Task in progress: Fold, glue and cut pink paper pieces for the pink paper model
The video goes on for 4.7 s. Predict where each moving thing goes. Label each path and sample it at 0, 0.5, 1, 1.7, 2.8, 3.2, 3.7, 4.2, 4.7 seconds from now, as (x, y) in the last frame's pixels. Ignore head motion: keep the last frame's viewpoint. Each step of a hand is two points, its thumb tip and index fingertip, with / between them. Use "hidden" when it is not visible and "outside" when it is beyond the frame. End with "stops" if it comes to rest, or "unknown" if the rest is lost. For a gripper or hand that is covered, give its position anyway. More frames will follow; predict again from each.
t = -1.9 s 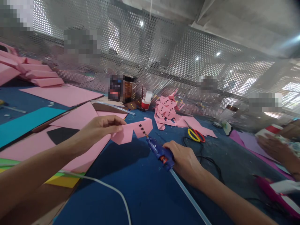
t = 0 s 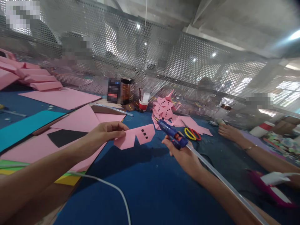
notched pink paper piece with black squares: (135, 136) (155, 146) (152, 148) (140, 132) (140, 133) (140, 133) (140, 133) (144, 142) (149, 153)
blue hot glue gun: (173, 134) (189, 134) (182, 137) (173, 146) (172, 145) (172, 146) (172, 146) (183, 141) (182, 140)
left hand: (128, 133)/(128, 132) (150, 143)/(149, 142) (155, 144)/(150, 147) (141, 128)/(139, 134) (142, 131)/(139, 137) (142, 132)/(139, 137) (142, 131)/(139, 137) (147, 137)/(145, 142) (152, 150)/(150, 152)
right hand: (166, 140)/(166, 141) (176, 142)/(176, 142) (173, 146)/(172, 143) (167, 154)/(165, 154) (167, 153)/(164, 154) (167, 154)/(164, 154) (167, 154)/(164, 154) (172, 147)/(170, 146) (170, 148)/(170, 146)

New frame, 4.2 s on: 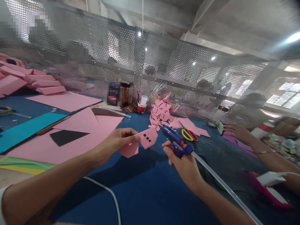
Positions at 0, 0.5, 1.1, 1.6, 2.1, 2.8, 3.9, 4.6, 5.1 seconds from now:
notched pink paper piece with black squares: (139, 141) (144, 152) (154, 141) (155, 140) (153, 135) stops
blue hot glue gun: (176, 140) (176, 139) (188, 132) (188, 133) (163, 154) stops
left hand: (141, 137)/(140, 142) (146, 148)/(145, 151) (140, 136)/(141, 140) (140, 136)/(140, 138) (138, 133)/(138, 133) (139, 135)/(139, 135) stops
right hand: (165, 146)/(165, 146) (163, 147)/(165, 145) (174, 139)/(176, 138) (175, 138)/(176, 138) (156, 159)/(160, 156) (161, 159)/(160, 155) (164, 162)/(162, 158) (164, 162)/(163, 159) (165, 161)/(164, 159)

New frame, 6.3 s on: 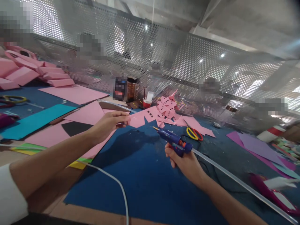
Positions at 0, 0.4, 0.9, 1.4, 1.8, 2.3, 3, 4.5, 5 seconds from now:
notched pink paper piece with black squares: (143, 116) (125, 110) (124, 109) (122, 108) (122, 108) (123, 108) (132, 118) stops
blue hot glue gun: (175, 141) (160, 128) (153, 127) (152, 126) (151, 126) (153, 126) (158, 131) (145, 128) (144, 129)
left hand: (131, 117)/(131, 119) (115, 111)/(116, 113) (113, 111)/(113, 112) (112, 110)/(111, 110) (111, 109)/(111, 110) (112, 110)/(112, 112) (120, 118)/(121, 120) (122, 119)/(121, 122) (122, 118)/(122, 122)
right hand: (166, 149)/(165, 149) (156, 134)/(157, 138) (150, 132)/(156, 138) (149, 132)/(154, 137) (149, 132)/(155, 137) (150, 131)/(154, 137) (150, 137)/(153, 140) (139, 133)/(144, 138) (139, 134)/(144, 137)

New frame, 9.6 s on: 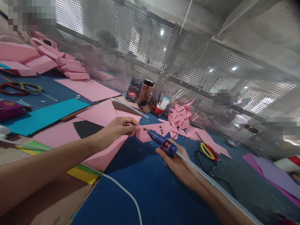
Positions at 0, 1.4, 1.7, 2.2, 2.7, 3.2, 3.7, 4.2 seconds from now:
right hand: (159, 149)/(163, 153) (160, 153)/(166, 156) (159, 153)/(165, 155) (160, 153)/(165, 156) (160, 153)/(166, 157) stops

